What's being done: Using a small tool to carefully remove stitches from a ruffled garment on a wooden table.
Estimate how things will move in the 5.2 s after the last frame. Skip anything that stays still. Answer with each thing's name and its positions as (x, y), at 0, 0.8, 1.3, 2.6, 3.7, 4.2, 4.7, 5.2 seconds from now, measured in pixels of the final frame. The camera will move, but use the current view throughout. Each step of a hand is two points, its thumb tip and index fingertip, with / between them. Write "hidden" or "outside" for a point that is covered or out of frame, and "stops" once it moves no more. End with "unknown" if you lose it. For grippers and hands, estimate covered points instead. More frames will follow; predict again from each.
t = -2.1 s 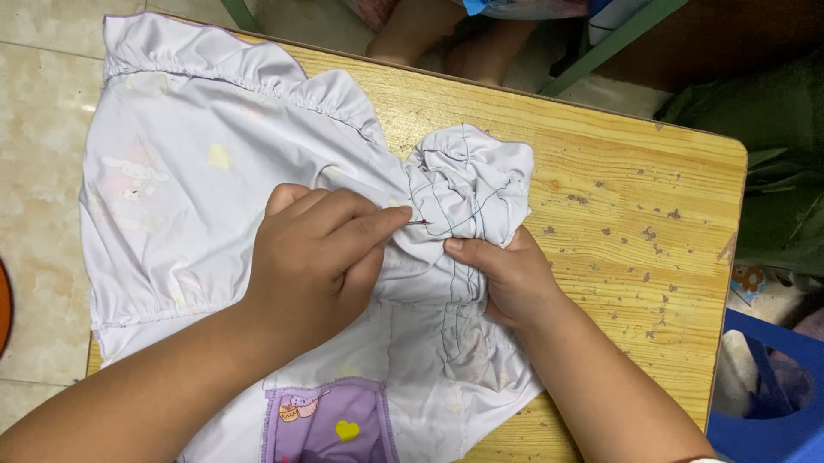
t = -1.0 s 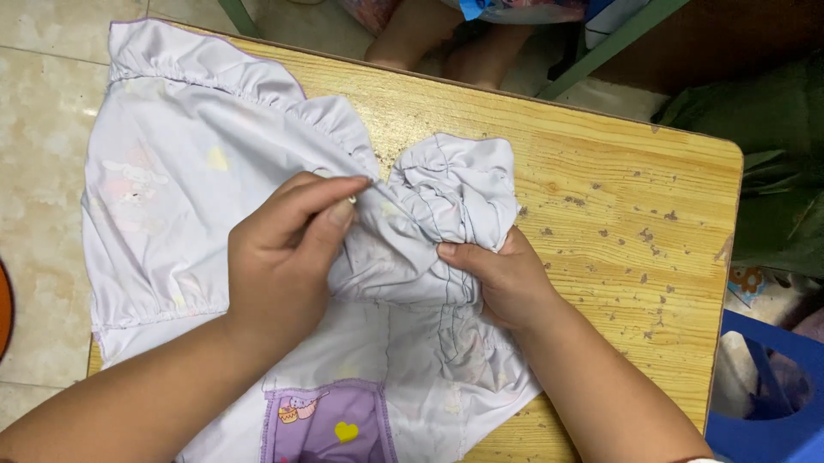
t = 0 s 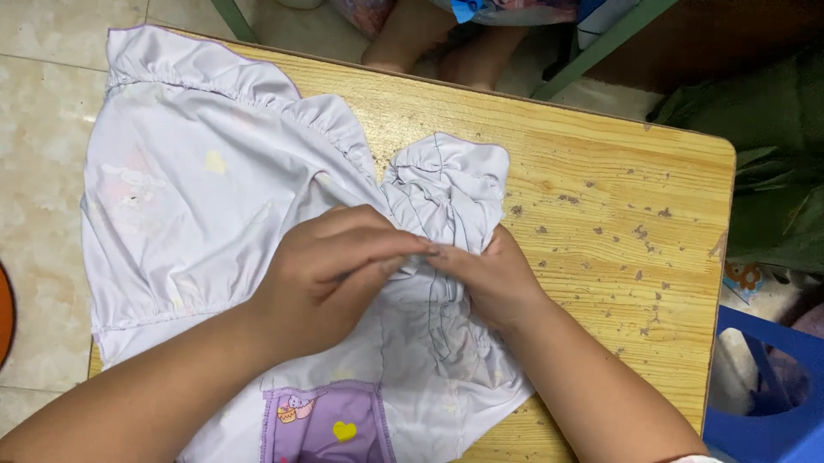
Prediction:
cream-handled seam ripper: (358, 202) (399, 234) (397, 237) (397, 237) (398, 235) (393, 225) (400, 236) (395, 234)
left hand: (399, 253)/(428, 243) (359, 245)/(398, 229) (361, 248)/(398, 229) (363, 245)/(396, 230) (365, 241)/(397, 229) (365, 234)/(392, 217) (363, 240)/(400, 231) (364, 239)/(395, 229)
right hand: (422, 258)/(417, 239) (432, 247)/(439, 202) (430, 244)/(437, 205) (429, 242)/(443, 198) (427, 241)/(436, 220) (426, 243)/(434, 209) (427, 241)/(437, 213) (427, 240)/(439, 206)

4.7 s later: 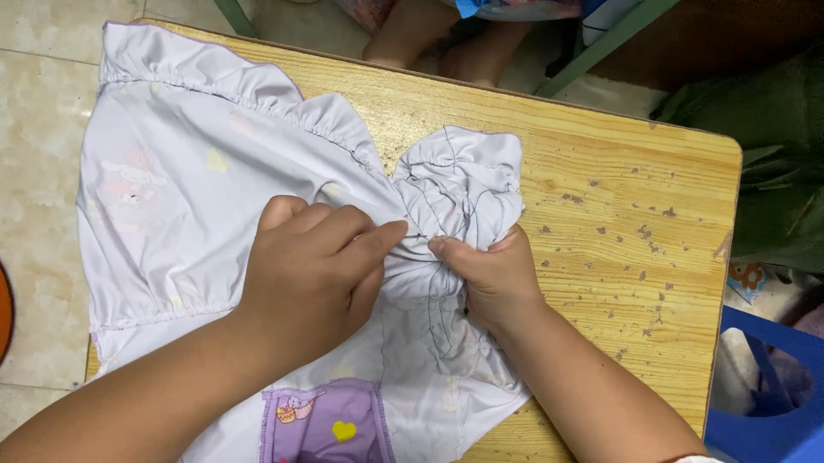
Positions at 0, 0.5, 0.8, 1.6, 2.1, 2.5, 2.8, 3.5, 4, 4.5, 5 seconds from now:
cream-handled seam ripper: (400, 237) (396, 235) (394, 223) (393, 226) (394, 233) (395, 234) (399, 232) (397, 235) (370, 206) (398, 234) (397, 232)
left hand: (363, 241)/(401, 231) (365, 239)/(396, 230) (368, 231)/(396, 217) (373, 233)/(400, 217) (360, 235)/(391, 230) (360, 237)/(394, 231) (362, 235)/(398, 228) (364, 238)/(395, 231) (355, 220)/(371, 197) (362, 238)/(397, 228) (366, 234)/(395, 227)

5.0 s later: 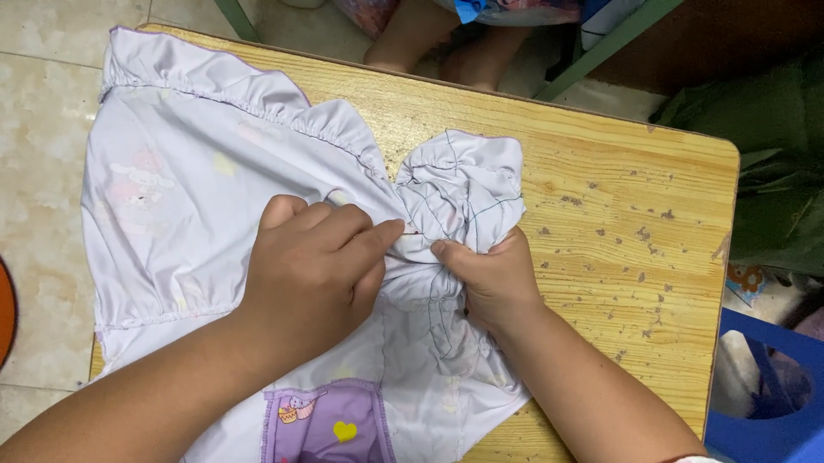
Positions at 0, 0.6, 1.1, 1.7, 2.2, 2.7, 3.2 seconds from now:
cream-handled seam ripper: (398, 234) (397, 235) (397, 236) (399, 237) (398, 236) (364, 197) (294, 157)
left hand: (368, 236)/(396, 229) (366, 237)/(398, 230) (366, 239)/(395, 231) (365, 238)/(398, 234) (366, 238)/(397, 231) (347, 212)/(368, 188) (295, 169)/(305, 141)
right hand: (432, 241)/(441, 210) (433, 241)/(442, 210) (432, 242)/(441, 209) (433, 243)/(444, 206) (431, 243)/(440, 210) (429, 244)/(443, 202) (428, 252)/(428, 222)

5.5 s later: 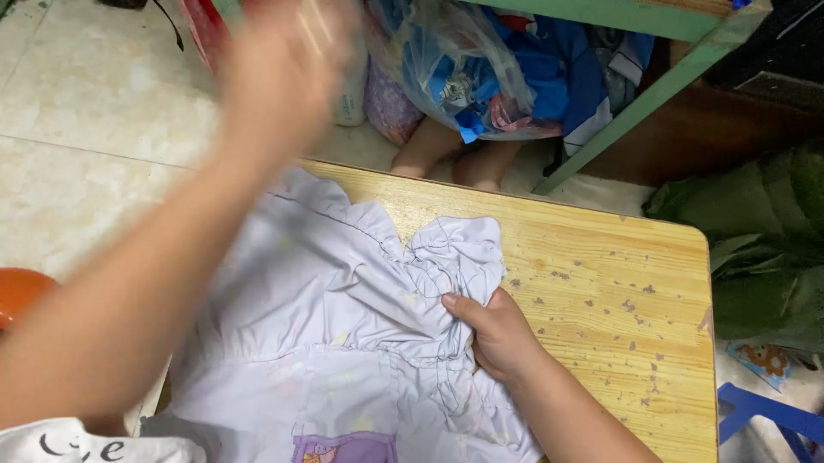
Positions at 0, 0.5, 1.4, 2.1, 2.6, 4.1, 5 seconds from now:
cream-handled seam ripper: hidden (427, 182) (390, 291) (401, 322) (395, 318) (401, 314) (401, 312)
right hand: (445, 301)/(439, 269) (440, 299)/(442, 269) (447, 315)/(444, 270) (432, 311)/(438, 270) (439, 307)/(447, 263) stops

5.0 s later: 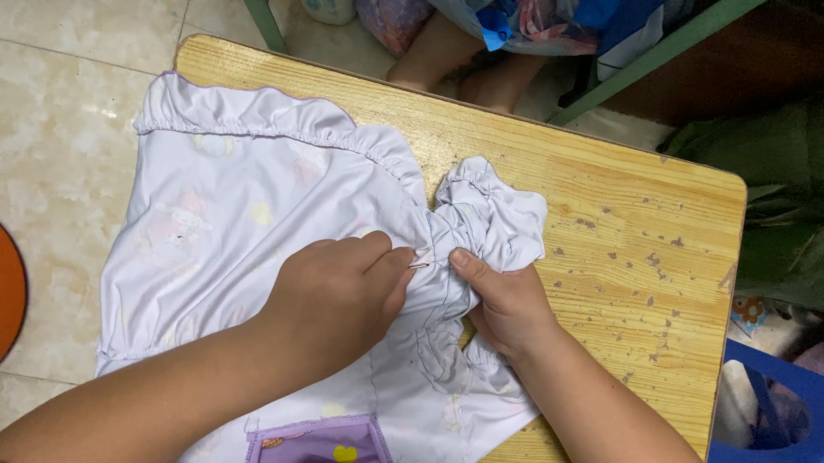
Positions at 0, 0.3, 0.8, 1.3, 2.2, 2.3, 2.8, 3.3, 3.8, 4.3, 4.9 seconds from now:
cream-handled seam ripper: (408, 266) (409, 267) (415, 262) (419, 266) (426, 273) (424, 266) (420, 263) (422, 265) (372, 251) (388, 259) (413, 266)
left hand: (404, 264)/(390, 276) (406, 264)/(393, 275) (412, 263)/(410, 255) (408, 257)/(416, 254) (403, 278)/(413, 277) (395, 279)/(409, 273) (392, 271)/(403, 269) (391, 272)/(402, 273) (388, 256)/(401, 225) (411, 262)/(399, 265) (408, 268)/(393, 275)
right hand: (455, 257)/(458, 207) (455, 257)/(459, 206) (453, 261)/(455, 208) (437, 279)/(444, 227) (448, 275)/(444, 228) (453, 272)/(446, 227) (456, 272)/(449, 223) (454, 272)/(448, 225) (451, 272)/(442, 228) (445, 263)/(450, 218) (455, 259)/(456, 210)

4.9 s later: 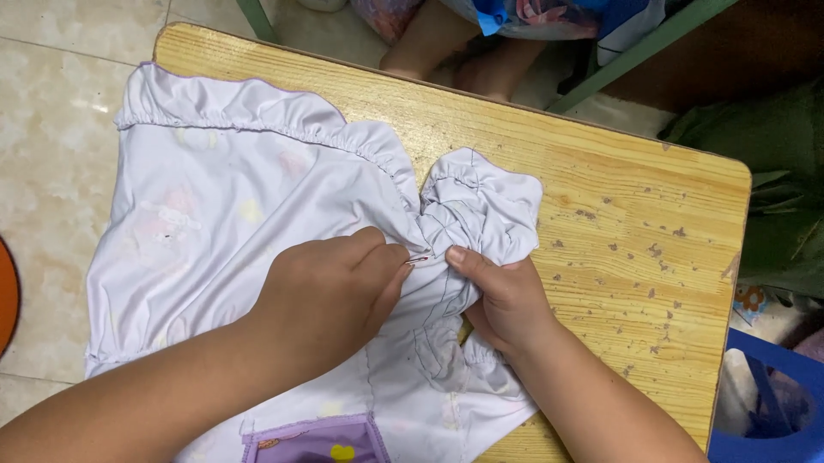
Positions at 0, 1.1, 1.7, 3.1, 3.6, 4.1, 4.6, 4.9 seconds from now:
cream-handled seam ripper: (407, 262) hidden (416, 259) (415, 258) (417, 256) (378, 244) (407, 271) (403, 261)
left hand: (401, 265)/(387, 272) (394, 257)/(407, 242) (392, 268)/(412, 252) (391, 270)/(410, 252) (392, 263)/(413, 251) (394, 254)/(396, 248) stops
right hand: (450, 254)/(451, 203) (429, 274)/(441, 211) (438, 269)/(442, 217) (437, 270)/(442, 215) (435, 273)/(443, 216) (439, 271)/(437, 222) (445, 263)/(440, 221) (445, 264)/(443, 211)

